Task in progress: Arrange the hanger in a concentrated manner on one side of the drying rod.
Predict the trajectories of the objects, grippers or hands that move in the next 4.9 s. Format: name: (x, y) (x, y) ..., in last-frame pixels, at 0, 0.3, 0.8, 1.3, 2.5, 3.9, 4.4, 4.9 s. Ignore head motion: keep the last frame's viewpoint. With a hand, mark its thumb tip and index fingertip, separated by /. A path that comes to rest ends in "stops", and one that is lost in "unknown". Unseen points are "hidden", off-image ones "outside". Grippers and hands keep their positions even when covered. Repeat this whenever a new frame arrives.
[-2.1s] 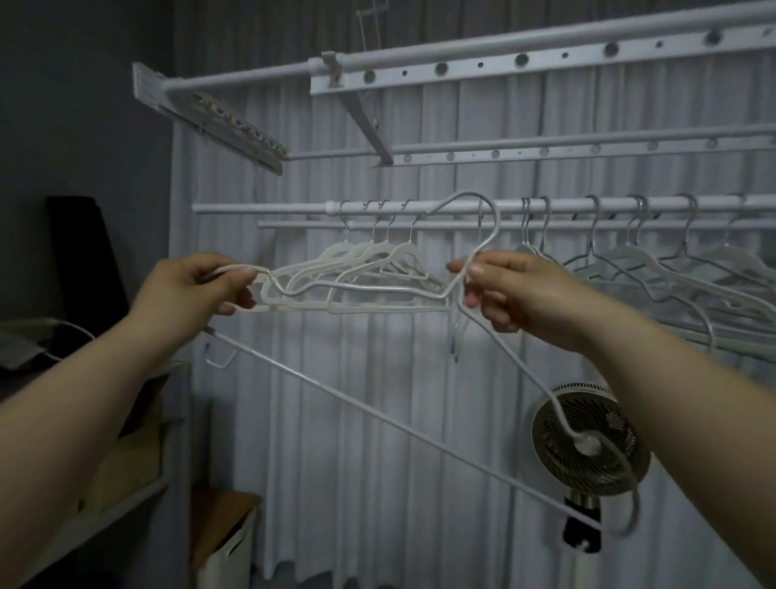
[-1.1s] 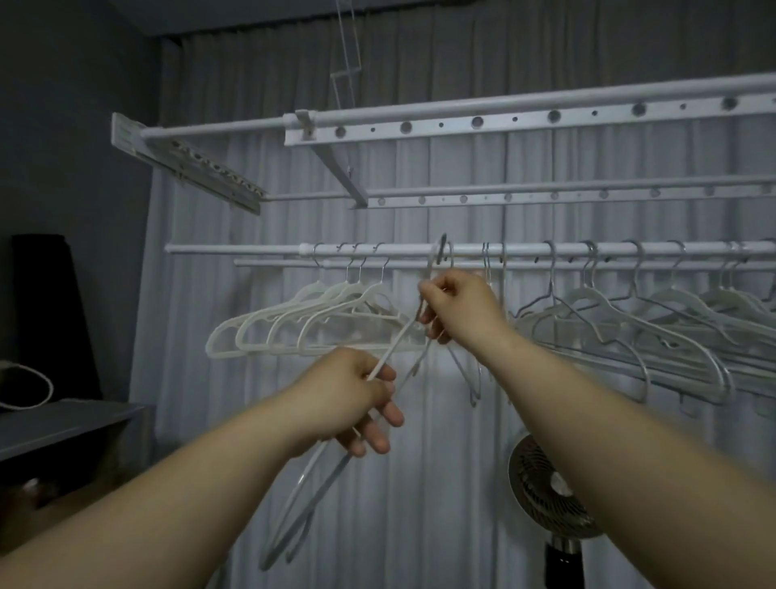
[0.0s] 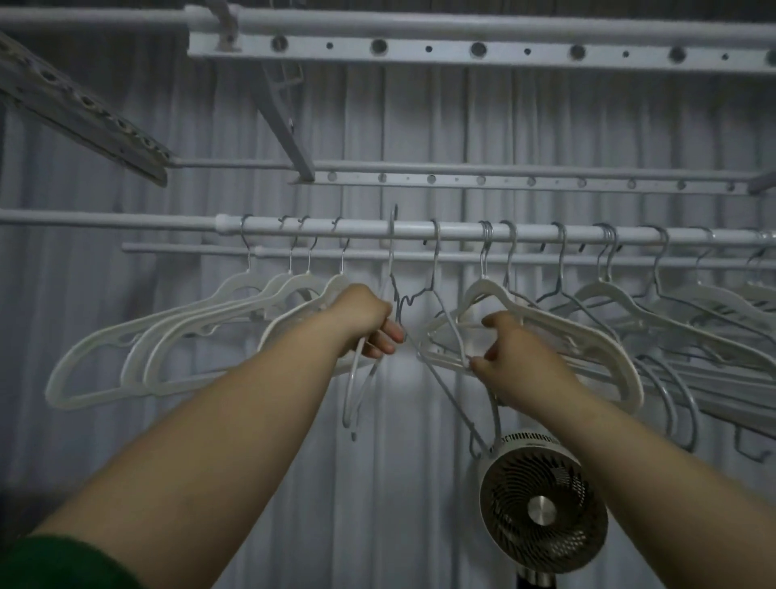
silver metal hanger: (378, 352) (376, 352) (383, 344) (383, 344) (382, 339) (466, 406) stops
silver metal hanger: (436, 340) (438, 341) (434, 341) (435, 340) (433, 343) (472, 381) stops
white plastic hanger: (330, 318) (330, 318) (330, 318) (319, 346) (282, 373) outside hidden (109, 413)
left hand: (384, 303)/(389, 323) (382, 321)/(388, 335) (341, 285)/(338, 254) (332, 338)/(291, 311) (277, 336)/(286, 354) outside (315, 388)/(197, 424) (105, 363)/(85, 349)
right hand: (465, 351)/(473, 316) (474, 362)/(460, 335) (480, 357)/(475, 351) (406, 314)/(421, 288) (442, 352)/(434, 323) (480, 357)/(424, 361) (367, 169)/(308, 207) (318, 39)/(288, 91)

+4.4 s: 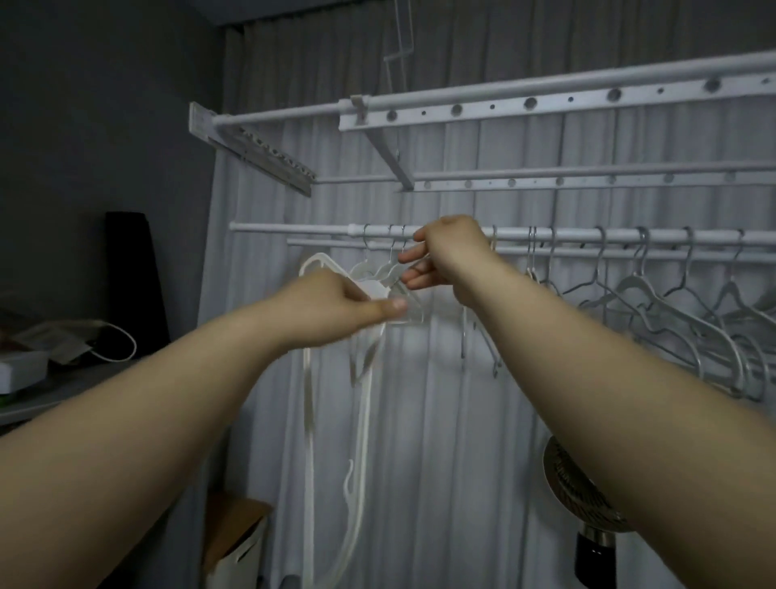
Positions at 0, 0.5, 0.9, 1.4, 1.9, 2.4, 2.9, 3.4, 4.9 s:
silver metal hanger: (464, 318) (464, 318) (461, 320) (456, 312) (477, 310) (491, 308) (487, 309) (487, 308) (471, 307)
silver metal hanger: (490, 334) (490, 334) (490, 334) (478, 316) (490, 312) (499, 306) (494, 308) (495, 307) (479, 308)
white plastic hanger: (352, 389) (356, 305) (314, 281) (364, 244) (417, 282) (447, 308) (440, 313) (439, 303) (439, 303)
white plastic hanger: (406, 296) (406, 296) (406, 296) (406, 296) (406, 296) (406, 296) (406, 296) (404, 295) (378, 388)
left hand: (406, 298)/(373, 314) (352, 294)/(341, 291) (322, 238)/(323, 238) (370, 207)/(378, 220) (429, 247)/(428, 261) (453, 278)/(449, 280) (440, 284)/(439, 286) (420, 269)/(412, 256) (365, 317)/(372, 321)
right hand: (427, 234)/(407, 250) (412, 189)/(402, 209) (454, 295)/(468, 277) (469, 313)/(486, 295) (496, 320)/(503, 299) (516, 321)/(515, 300) (510, 323)/(506, 306) (492, 296)/(489, 276) (460, 323)/(462, 299)

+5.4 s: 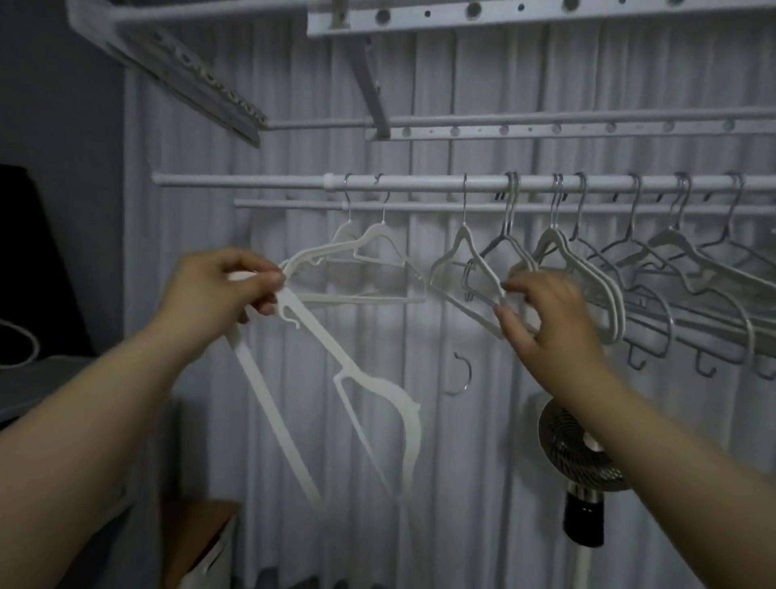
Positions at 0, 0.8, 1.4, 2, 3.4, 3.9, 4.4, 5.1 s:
white plastic hanger: (466, 273) (505, 275) (505, 275) (505, 275) (476, 263) (474, 268) (463, 265) (479, 257)
white plastic hanger: (358, 443) (439, 499) (417, 369) (326, 291) (410, 281) (407, 277) (399, 270) (386, 269)
left hand: (281, 275)/(282, 278) (126, 197)/(95, 194) (611, 324)/(432, 243) (374, 190)/(373, 214) (415, 257)/(412, 259) (406, 253)/(411, 262) (408, 211)/(400, 225) (336, 264)/(339, 273)
right hand: (490, 300)/(496, 289) (539, 255)/(526, 277) (575, 113)/(527, 144) (498, 73)/(492, 97) (534, 288)/(514, 258) (542, 289)/(525, 260) (505, 309)/(506, 280) (361, 248)/(402, 225)

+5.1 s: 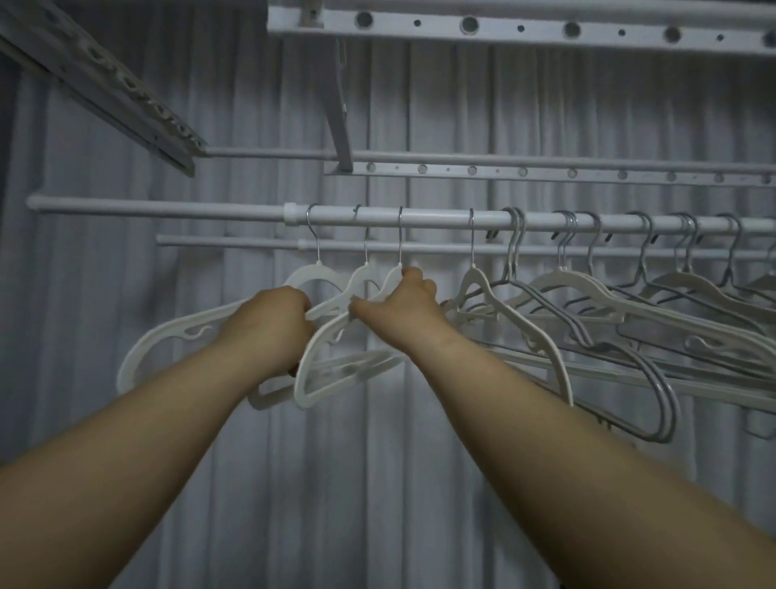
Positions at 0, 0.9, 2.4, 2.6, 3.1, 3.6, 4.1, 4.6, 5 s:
white plastic hanger: (378, 325) (450, 337) outside outside outside outside outside (521, 306) (476, 308)
white plastic hanger: (346, 318) (363, 323) stops
white plastic hanger: (279, 316) (302, 320) outside outside outside outside (372, 541) (376, 322) (376, 313)
left hand: (310, 321)/(312, 332) (321, 301)/(328, 309) unknown
right hand: (347, 298)/(395, 266) (450, 328)/(448, 279) (532, 297)/(557, 372) (540, 244)/(583, 343) (451, 309)/(479, 369) (457, 259)/(505, 329) (450, 329)/(478, 287) (487, 345)/(476, 282) (496, 351)/(475, 298)

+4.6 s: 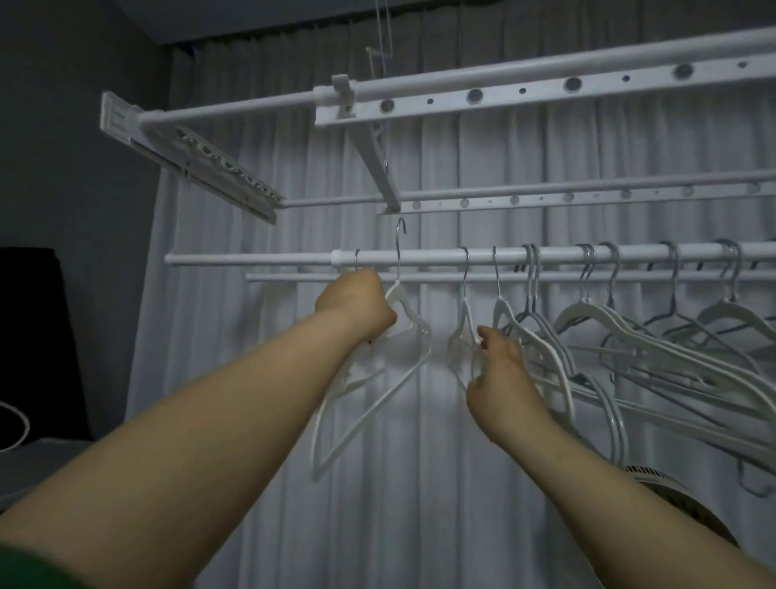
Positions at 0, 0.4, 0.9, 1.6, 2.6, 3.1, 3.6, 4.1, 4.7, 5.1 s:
white plastic hanger: (509, 346) (509, 346) (509, 346) (509, 346) (501, 345) (552, 346) hidden hidden hidden hidden
white plastic hanger: (467, 346) (456, 344) (466, 349) (472, 351) (472, 351) (540, 349) hidden hidden hidden hidden
white plastic hanger: (349, 352) (349, 352) (349, 352) (338, 354) (416, 355) (525, 354) (692, 367) outside outside outside
white plastic hanger: (382, 352) (395, 343) (403, 351) (416, 357) (442, 353) (531, 353) (670, 365) outside outside outside
bunch of white and silver hangers: (679, 364) (679, 364) (679, 364) (679, 364) (679, 364) (679, 364) outside outside outside outside
left hand: (378, 311)/(379, 322) (393, 294)/(387, 294) (407, 312)/(393, 322) (330, 315)/(337, 323) (415, 283)/(414, 279) (515, 283)/(517, 287) (614, 289)/(608, 289) outside outside outside
right hand: (479, 374)/(475, 318) (491, 380)/(476, 332) (497, 376)/(481, 331) (537, 379)/(552, 337) (568, 369)/(548, 351) (677, 389)/(662, 354) outside outside outside outside

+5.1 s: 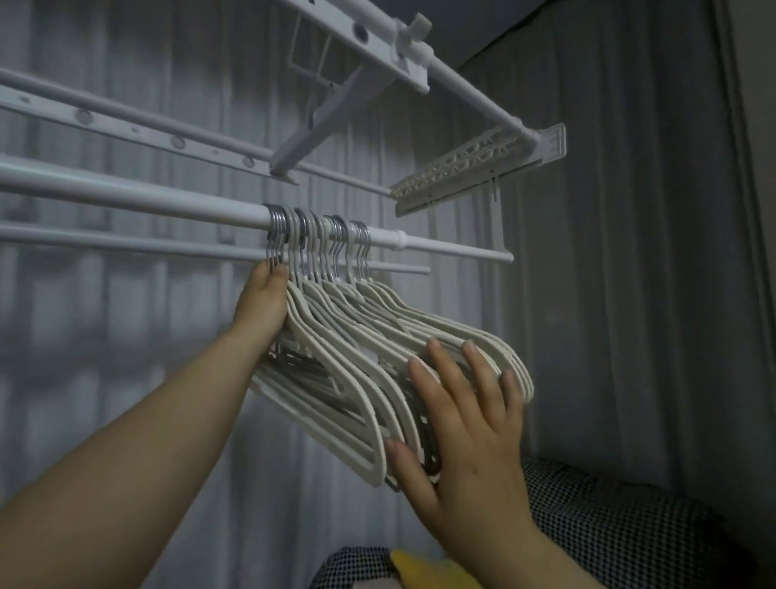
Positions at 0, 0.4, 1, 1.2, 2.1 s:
white plastic hanger: (303, 370) (368, 361) (361, 371) (364, 369) (341, 367)
white plastic hanger: (318, 363) (376, 356) (373, 363) (375, 363) (352, 362)
bunch of white and silver hangers: (388, 358) (439, 349) (436, 353) (439, 356) (432, 366)
left hand: (278, 263)/(285, 258) (330, 270)/(330, 265) (317, 267)/(323, 275) (317, 263)/(322, 269) (329, 285)/(301, 278)
right hand: (391, 413)/(404, 356) (456, 388)/(452, 348) (470, 392)/(459, 348) (495, 395)/(479, 341) (489, 340)/(470, 336)

